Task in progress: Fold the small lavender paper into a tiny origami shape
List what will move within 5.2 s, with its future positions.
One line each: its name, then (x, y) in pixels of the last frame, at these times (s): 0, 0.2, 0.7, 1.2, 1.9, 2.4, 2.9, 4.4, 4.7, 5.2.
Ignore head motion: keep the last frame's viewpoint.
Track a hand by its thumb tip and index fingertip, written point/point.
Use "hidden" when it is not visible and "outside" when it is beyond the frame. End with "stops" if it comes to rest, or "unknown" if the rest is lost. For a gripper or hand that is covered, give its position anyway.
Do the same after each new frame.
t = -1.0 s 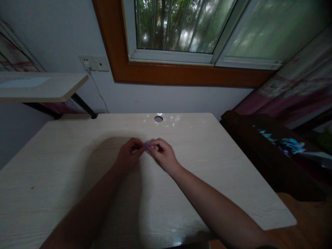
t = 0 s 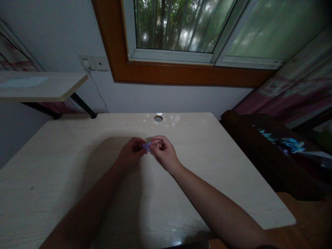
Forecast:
left hand: (147, 151)/(144, 144) (147, 151)/(144, 145) (147, 149)/(147, 150) stops

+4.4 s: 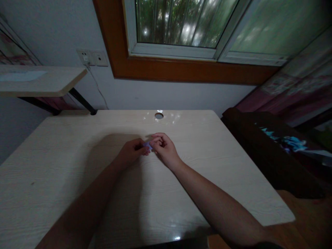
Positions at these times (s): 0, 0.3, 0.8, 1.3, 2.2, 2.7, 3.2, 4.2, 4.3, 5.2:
left hand: (149, 148)/(146, 149) (150, 150)/(146, 152) (149, 147)/(146, 149) (150, 150)/(147, 152) (149, 148)/(148, 150) (146, 144)/(144, 146) (147, 147)/(145, 149) (143, 143)/(142, 146) (144, 143)/(143, 146) (146, 144)/(145, 148)
right hand: (151, 143)/(152, 137) (152, 143)/(154, 137) (150, 144)/(152, 136) (152, 143)/(154, 137) (150, 143)/(150, 145) (148, 145)/(148, 147) (149, 144)/(149, 145) (149, 144)/(149, 142) (149, 144)/(149, 142) (150, 143)/(150, 139)

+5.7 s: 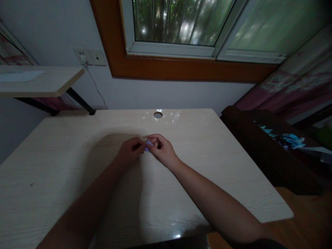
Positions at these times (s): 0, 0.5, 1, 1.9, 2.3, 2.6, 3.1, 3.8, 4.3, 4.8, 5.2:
right hand: (148, 145)/(147, 138) (152, 143)/(152, 136) (151, 141)/(152, 135) (150, 143)/(151, 136) (152, 141)/(154, 136) (152, 141)/(155, 135) (150, 143)/(151, 135) (150, 144)/(151, 134) (148, 144)/(149, 136) (149, 143)/(151, 136) (152, 140)/(155, 134)

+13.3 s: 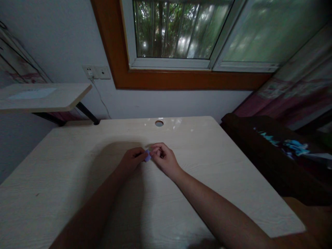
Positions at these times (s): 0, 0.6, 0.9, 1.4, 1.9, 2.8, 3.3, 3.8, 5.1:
small lavender origami paper: (147, 155) (149, 151) (149, 150) stops
left hand: (148, 154)/(146, 159) (149, 157)/(147, 160) (149, 156)/(147, 160) (146, 151)/(145, 154) (146, 150)/(145, 154) (144, 148)/(144, 152) (147, 152)/(145, 152) stops
right hand: (152, 154)/(151, 148) (154, 150)/(154, 145) (154, 150)/(155, 145) stops

